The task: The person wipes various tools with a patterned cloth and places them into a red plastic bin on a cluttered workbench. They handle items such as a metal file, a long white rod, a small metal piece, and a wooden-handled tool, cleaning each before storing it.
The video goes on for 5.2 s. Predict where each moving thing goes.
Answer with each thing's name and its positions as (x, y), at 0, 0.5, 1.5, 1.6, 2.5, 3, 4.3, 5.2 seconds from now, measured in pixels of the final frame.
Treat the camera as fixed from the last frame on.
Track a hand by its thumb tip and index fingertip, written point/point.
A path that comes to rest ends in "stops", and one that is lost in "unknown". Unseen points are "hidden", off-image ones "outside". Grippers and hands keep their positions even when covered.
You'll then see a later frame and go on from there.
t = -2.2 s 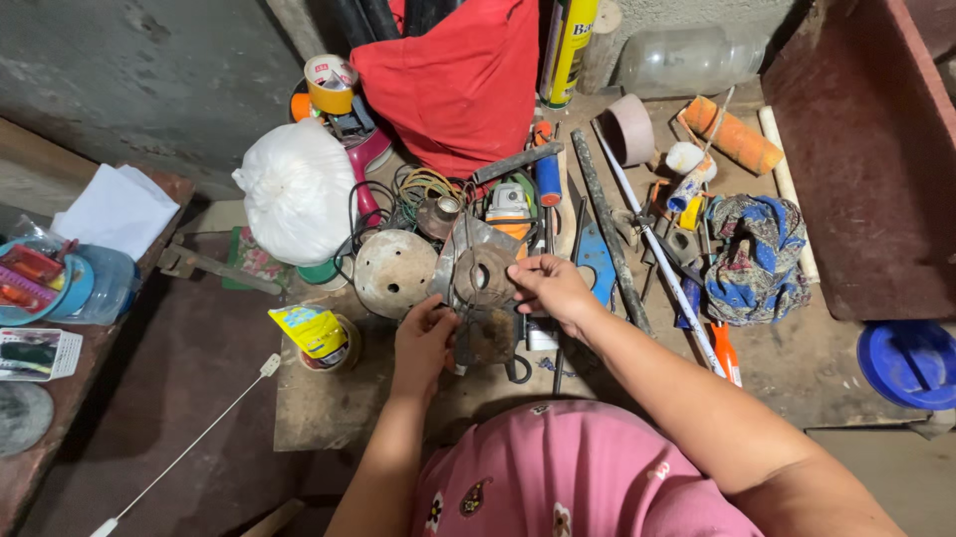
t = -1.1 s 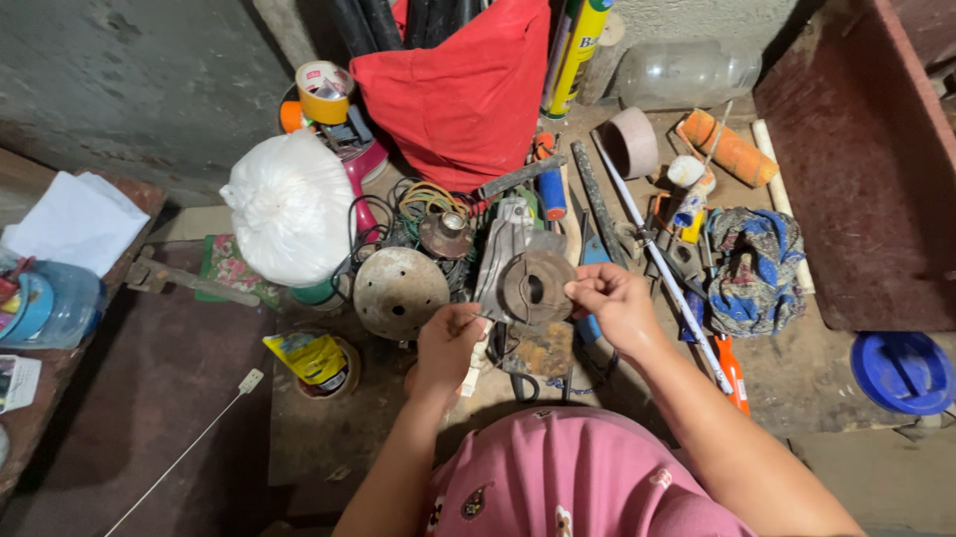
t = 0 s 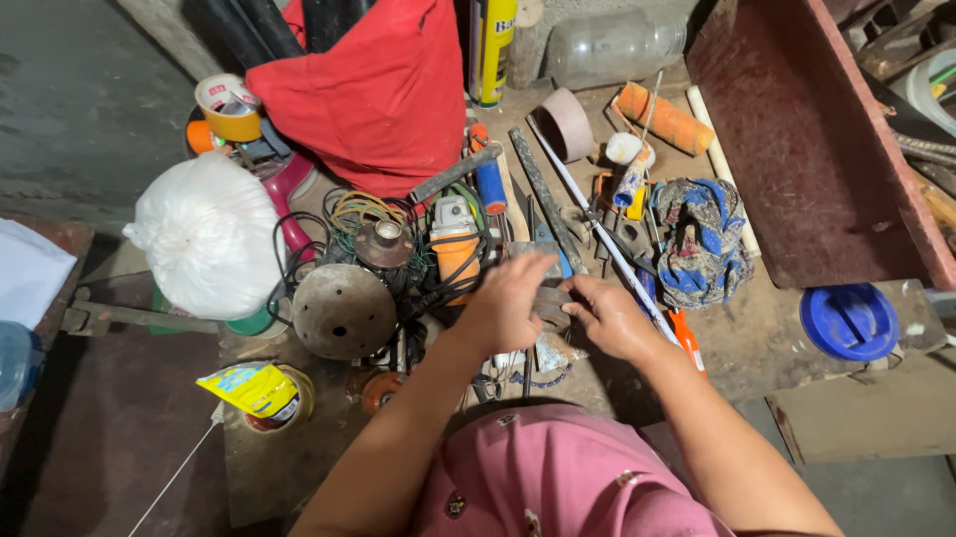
round rusty metal wheel: (550, 306) (558, 303) (553, 304) (553, 302) (500, 267) (447, 240) (652, 248) (655, 282)
blue patterned cloth: (698, 242) (698, 242) (698, 242) (698, 242) (698, 242) (698, 242) (736, 267) (679, 239)
square metal scraper with bent handle: (536, 265) (540, 266) (547, 269) (550, 268) (554, 262) (562, 277) (579, 266) (579, 266)
left hand: (529, 311)/(549, 255) (551, 325)/(546, 292) (553, 316)/(539, 283) (553, 316)/(538, 286) (481, 271)/(482, 250) (406, 253)/(438, 238) (627, 246)/(642, 235) (679, 287)/(671, 275)
right hand: (565, 309)/(566, 293) (588, 323)/(597, 306) (609, 307)/(611, 315) (613, 302)/(613, 311) (587, 258)/(570, 266) (600, 285)/(615, 264) (731, 262)/(693, 259) (682, 264)/(678, 239)

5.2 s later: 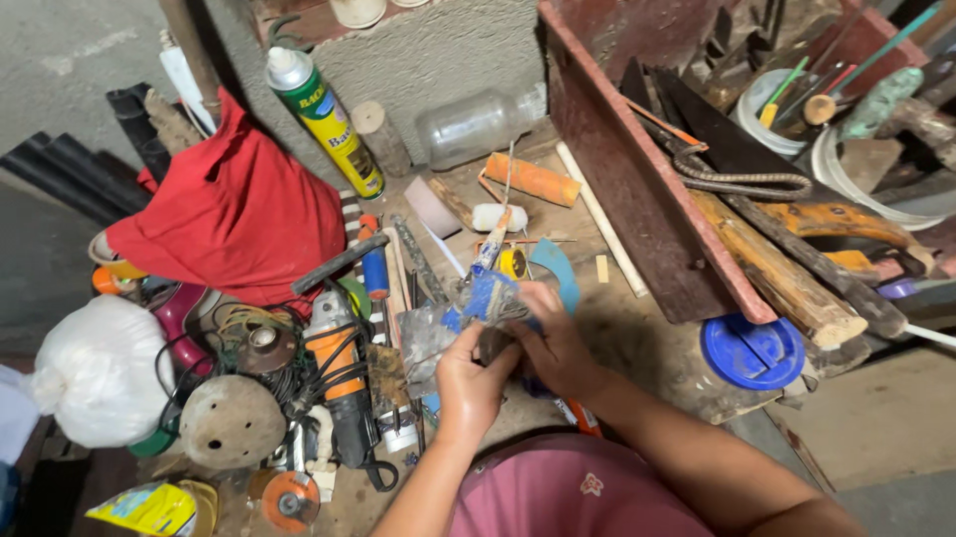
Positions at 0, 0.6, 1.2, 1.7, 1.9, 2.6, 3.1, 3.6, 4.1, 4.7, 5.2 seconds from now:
round rusty metal wheel: (496, 343) (514, 333) (570, 359) (634, 331) (619, 326) (613, 326) outside (942, 148) (921, 160) stops
blue patterned cloth: (500, 301) (573, 282) (573, 282) (562, 294) (561, 310) (537, 299) (527, 295) (528, 292) (524, 296) (520, 296) (536, 284)
left hand: (518, 345)/(512, 333) (516, 341)/(503, 313) (497, 287)/(425, 232) (551, 330)/(548, 303) (547, 287)/(562, 287) (514, 266)/(518, 268) (525, 318)/(481, 289) (527, 322)/(484, 290) (527, 327)/(482, 291) (525, 330)/(482, 293) (594, 255)/(524, 206)
right hand: (516, 322)/(512, 298) (552, 361)/(537, 284) (577, 365)/(573, 339) (654, 329)/(646, 322) (646, 320)/(629, 315) (615, 341)/(612, 315) outside (920, 172)/outside (902, 175)/(949, 165) (899, 171)/(943, 168) (899, 171)/(950, 155)

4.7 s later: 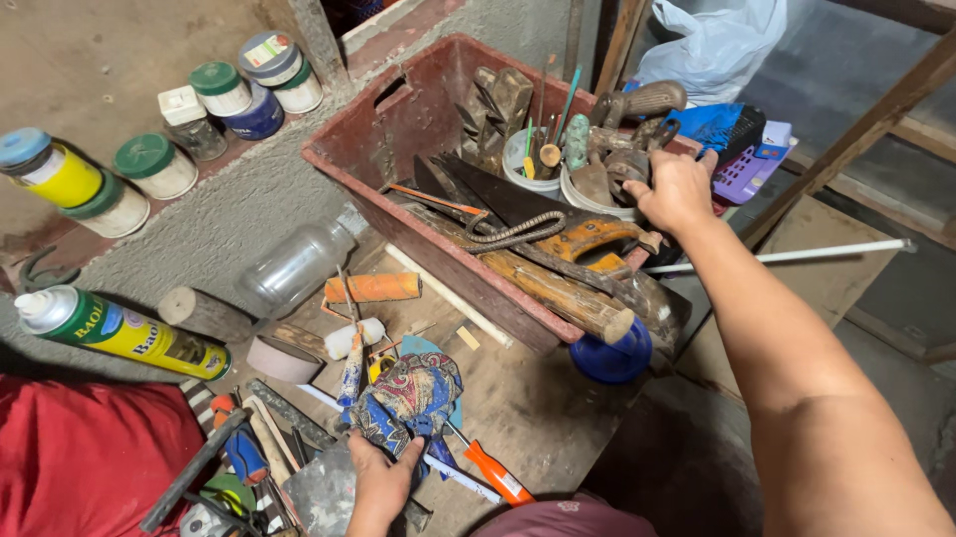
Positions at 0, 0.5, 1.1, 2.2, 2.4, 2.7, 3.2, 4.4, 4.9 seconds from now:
round rusty metal wheel: (629, 172) (630, 172) (629, 180) (650, 174) (676, 139) (732, 59) (457, 90) (456, 127) (472, 143)
blue patterned cloth: (406, 403) (400, 399) (386, 419) stops
left hand: (417, 441)/(362, 424) (430, 356)/(343, 343) (602, 200)/(562, 163) (613, 216)/(591, 175) (613, 213)/(593, 174) (589, 220)/(562, 181) (483, 214)/(449, 172) (475, 199)/(453, 171) (471, 199)/(450, 168)
right hand: (626, 187)/(652, 174) (625, 187)/(649, 165) (624, 191)/(646, 158) (640, 184)/(660, 156) (667, 156)/(700, 124) (719, 84)/(762, 43) (472, 104)/(456, 67) (460, 112)/(458, 107) (466, 106)/(458, 101)

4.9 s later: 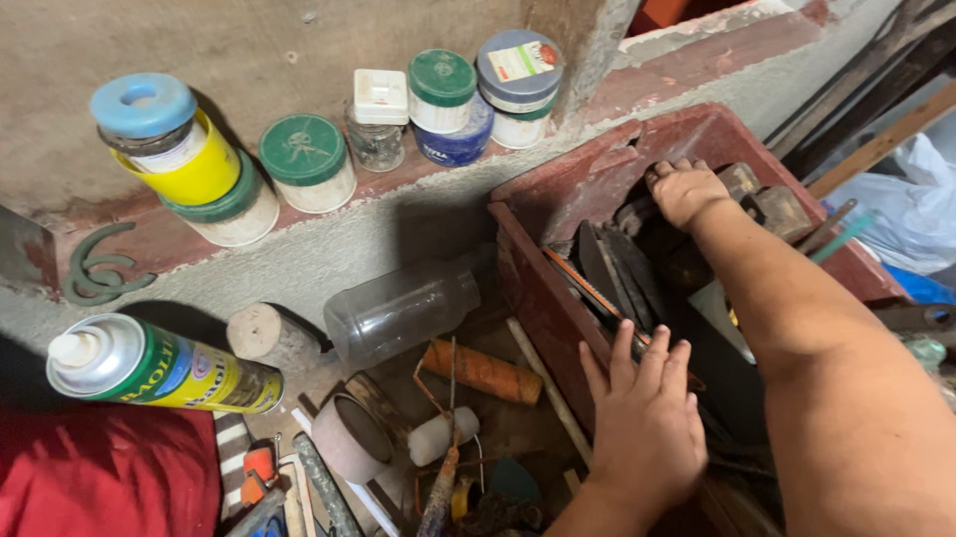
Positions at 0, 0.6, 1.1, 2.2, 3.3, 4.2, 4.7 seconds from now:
blue patterned cloth: (493, 518) (493, 518) outside outside outside stops
hand saw with orange wooden handle: (680, 325) (680, 325) (680, 325) (684, 352) (688, 363) (711, 347) (716, 391)
hacksaw with rebar frame and orange blade: (612, 313) (612, 313) (612, 313) (612, 313) (621, 339) (647, 347) (662, 358)
left hand: (692, 405)/(680, 346) (708, 438)/(662, 353) outside outside (776, 507)/(743, 449) (801, 497)/(779, 449) (800, 498)/(773, 445)
right hand: (663, 190)/(653, 176) (879, 335)/(880, 274) outside outside outside outside outside

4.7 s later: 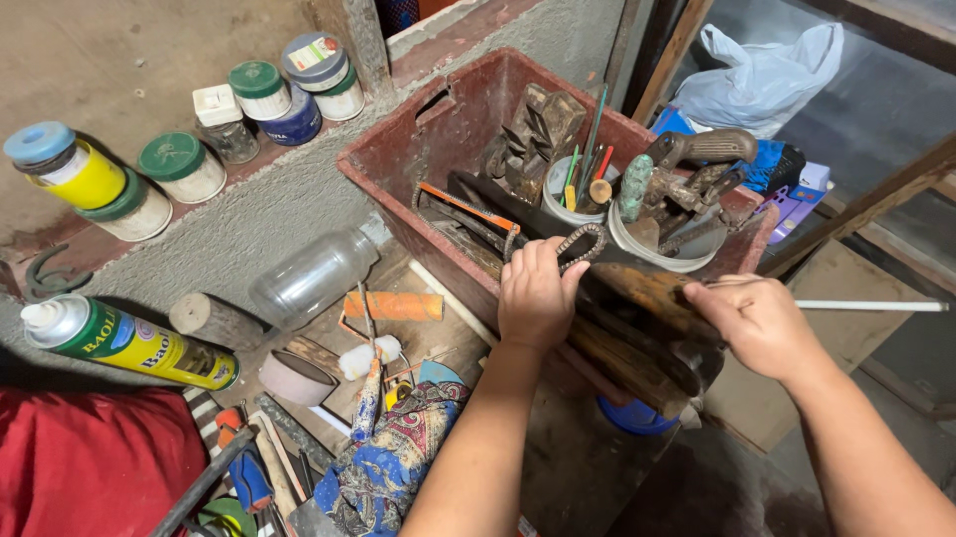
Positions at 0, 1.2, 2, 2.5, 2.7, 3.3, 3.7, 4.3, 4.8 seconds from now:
blue patterned cloth: (385, 462) (385, 462) (385, 462) (385, 462) (384, 466) (413, 434) (429, 431) stops
square metal scraper with bent handle: (314, 522) (314, 522) (314, 522) (314, 522) (314, 522) (314, 522) (314, 522) (329, 526) outside
hacksaw with rebar frame and orange blade: (505, 231) (518, 240) (513, 259) stops
left hand: (584, 264)/(558, 238) (602, 272)/(555, 265) outside/(402, 509) outside outside outside outside outside outside
right hand: (690, 292)/(720, 324) (636, 315)/(661, 323) (612, 383)/(613, 387) outside outside/(337, 529) (437, 409)/(435, 403) outside outside outside

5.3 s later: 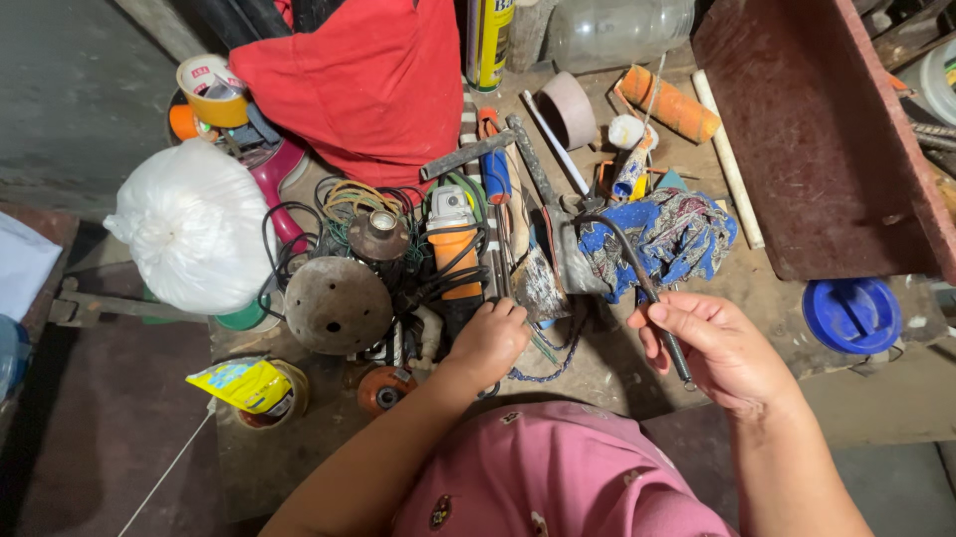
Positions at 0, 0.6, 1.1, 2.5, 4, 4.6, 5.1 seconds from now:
square metal scraper with bent handle: (580, 258) (569, 248) (581, 247) hidden hidden (649, 220) (649, 220)
thin dark metal file: (538, 340) (561, 289) (552, 260) (847, 230) outside outside outside
left hand: (519, 341)/(522, 337) (578, 364)/(602, 343) (523, 271)/(525, 260) (782, 201)/(768, 146) (549, 257)/(532, 223) (952, 245)/outside outside
right hand: (660, 308)/(636, 324) (568, 309)/(540, 316) (569, 296)/(553, 297) (794, 301)/(808, 309) outside outside outside

